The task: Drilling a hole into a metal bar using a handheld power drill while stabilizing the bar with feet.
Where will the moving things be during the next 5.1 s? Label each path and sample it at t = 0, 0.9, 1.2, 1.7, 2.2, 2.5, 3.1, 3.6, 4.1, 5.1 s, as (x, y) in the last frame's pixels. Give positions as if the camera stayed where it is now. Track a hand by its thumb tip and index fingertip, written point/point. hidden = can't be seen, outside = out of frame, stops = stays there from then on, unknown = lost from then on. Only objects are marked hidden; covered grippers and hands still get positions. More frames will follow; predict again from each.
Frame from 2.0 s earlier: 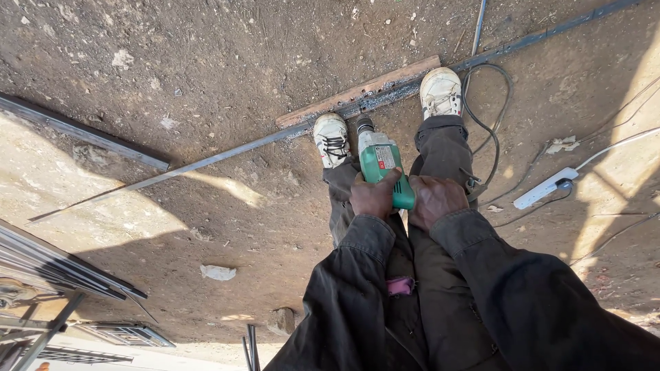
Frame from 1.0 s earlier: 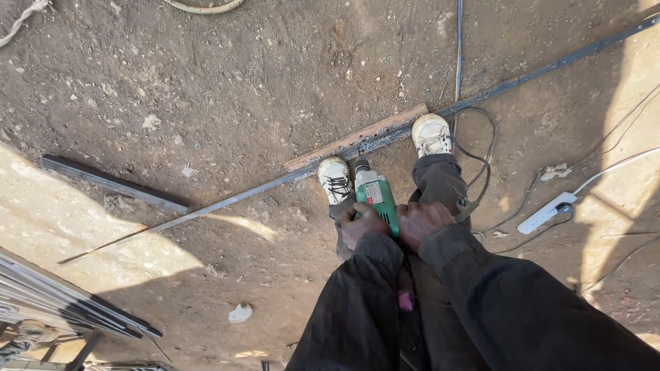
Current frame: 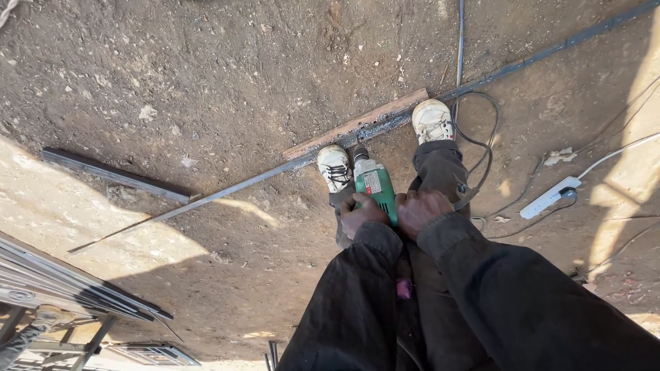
right hand: (406, 208)/(410, 205) (404, 212)/(408, 210) (404, 213)/(407, 212) (398, 213)/(402, 210) (396, 214)/(400, 214) (397, 212)/(401, 215) (395, 213)/(399, 215) (399, 213)/(403, 212) stops

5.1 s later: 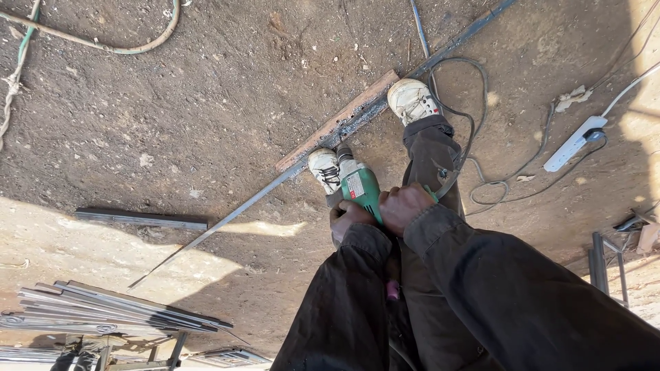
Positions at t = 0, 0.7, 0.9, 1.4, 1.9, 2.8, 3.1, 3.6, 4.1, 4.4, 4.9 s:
green power drill: (360, 185) (361, 185) (360, 186) (362, 184) (361, 184) (358, 186) (360, 185) (359, 183) (355, 185) (354, 189) (355, 198)
right hand: (389, 207)/(393, 203) (387, 207)/(394, 200) (385, 208)/(393, 200) (388, 207)/(394, 199) (388, 205)/(393, 200) (385, 205)/(390, 204) (385, 205)/(392, 204) (386, 204)/(391, 201) (385, 205)/(389, 198) (384, 209)/(390, 201) (380, 218)/(386, 204)

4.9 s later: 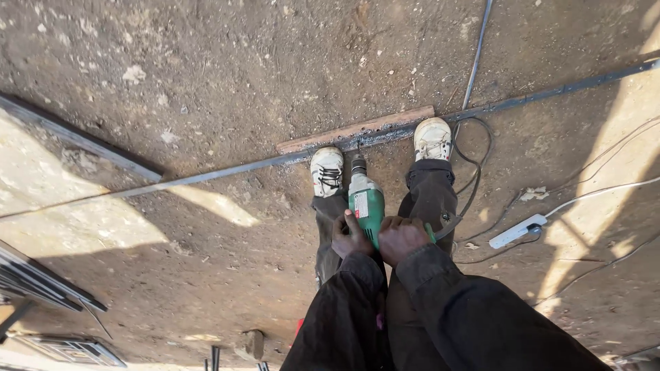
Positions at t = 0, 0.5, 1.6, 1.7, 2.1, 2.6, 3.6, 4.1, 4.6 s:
left hand: (346, 212)/(349, 217) (366, 221)/(364, 209) (372, 219)/(371, 208) stops

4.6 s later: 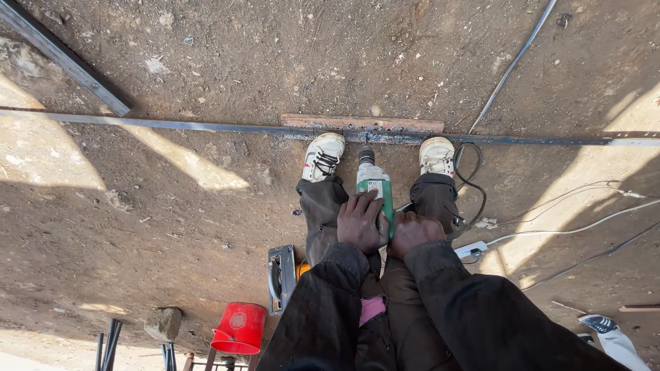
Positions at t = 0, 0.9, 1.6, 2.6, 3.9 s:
left hand: (382, 212)/(383, 201) (382, 210)/(384, 200) (383, 212)/(385, 201) (383, 211)/(385, 201) (383, 200)/(355, 200)

